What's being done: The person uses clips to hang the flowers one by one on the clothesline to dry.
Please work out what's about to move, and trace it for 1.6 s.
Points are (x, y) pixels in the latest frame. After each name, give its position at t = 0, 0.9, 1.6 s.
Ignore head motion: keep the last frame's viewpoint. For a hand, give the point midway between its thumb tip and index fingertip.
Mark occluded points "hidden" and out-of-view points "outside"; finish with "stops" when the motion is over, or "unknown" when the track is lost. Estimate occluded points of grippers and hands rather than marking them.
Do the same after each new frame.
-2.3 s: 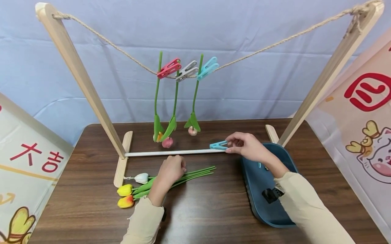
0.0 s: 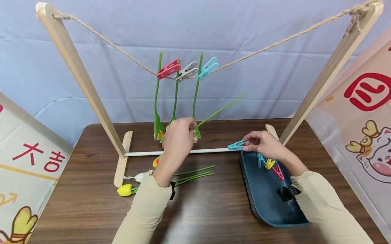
light blue clothespin: (236, 146) (237, 111) (238, 64)
orange-red tulip: (192, 131) (203, 114) (205, 112)
left hand: (198, 129) (207, 116) (210, 115)
right hand: (248, 145) (250, 110) (254, 61)

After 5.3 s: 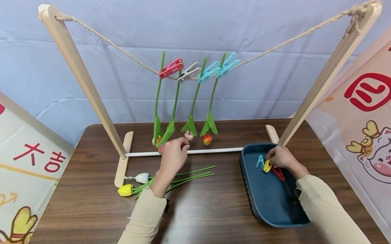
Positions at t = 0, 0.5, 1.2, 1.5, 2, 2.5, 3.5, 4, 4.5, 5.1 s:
yellow clothespin: (268, 166) (264, 167) (236, 154) (225, 157) (215, 154) (228, 152) (244, 145) (249, 141) (252, 114) (261, 52)
white tulip: (177, 175) (177, 175) (177, 175) (177, 175) (177, 175) (173, 175) (178, 165) (192, 142) (212, 116) (219, 106)
left hand: (193, 145) (194, 150) (223, 156) (221, 157) (212, 155) (182, 166) (179, 163) (189, 143) (207, 123) (217, 112)
right hand: (274, 161) (274, 165) (245, 150) (233, 154) (228, 156) (240, 154) (256, 146) (261, 141) (266, 114) (279, 50)

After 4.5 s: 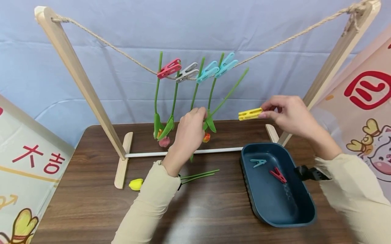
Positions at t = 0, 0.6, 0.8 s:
yellow clothespin: (250, 114) (257, 52) (253, 56)
white tulip: (208, 118) (215, 108) (213, 107)
left hand: (206, 123) (215, 112) (216, 112)
right hand: (265, 113) (277, 49) (273, 49)

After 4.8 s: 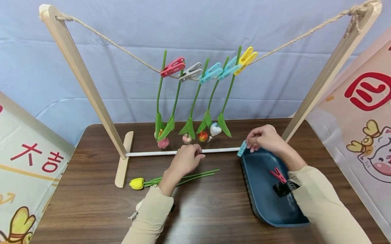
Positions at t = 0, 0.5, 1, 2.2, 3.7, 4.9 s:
light blue clothespin: (243, 148) (218, 154) (213, 152) (226, 150) (246, 144) (259, 134)
cream tulip: (177, 185) (177, 185) (177, 185) (177, 185) (176, 182) (221, 128)
left hand: (207, 155) (220, 162) (211, 161) (192, 173) (182, 181) (222, 133)
right hand: (250, 142) (226, 146) (223, 148) (237, 151) (257, 145) (269, 133)

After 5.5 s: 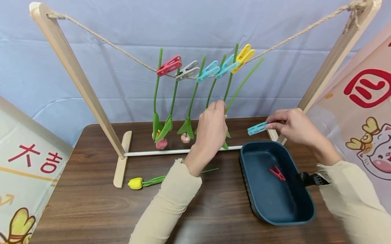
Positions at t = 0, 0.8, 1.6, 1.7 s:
light blue clothespin: (258, 128) (263, 78) (268, 51) (269, 48)
cream tulip: (226, 110) (228, 101) stops
right hand: (270, 125) (281, 75) unknown

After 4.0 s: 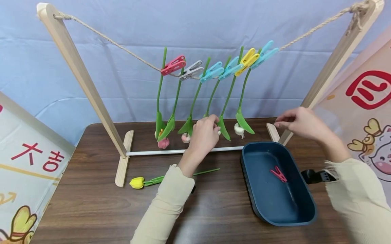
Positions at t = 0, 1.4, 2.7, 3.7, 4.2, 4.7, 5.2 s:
red clothespin: (279, 175) (280, 177) (231, 151) (218, 155) (221, 155) (234, 156) (243, 152)
left hand: (223, 124) (202, 153) (222, 158) (215, 161) (207, 161) (185, 172) (187, 173)
right hand: (278, 123) (275, 171) (244, 153) (229, 153) (233, 152) (245, 154) (254, 150)

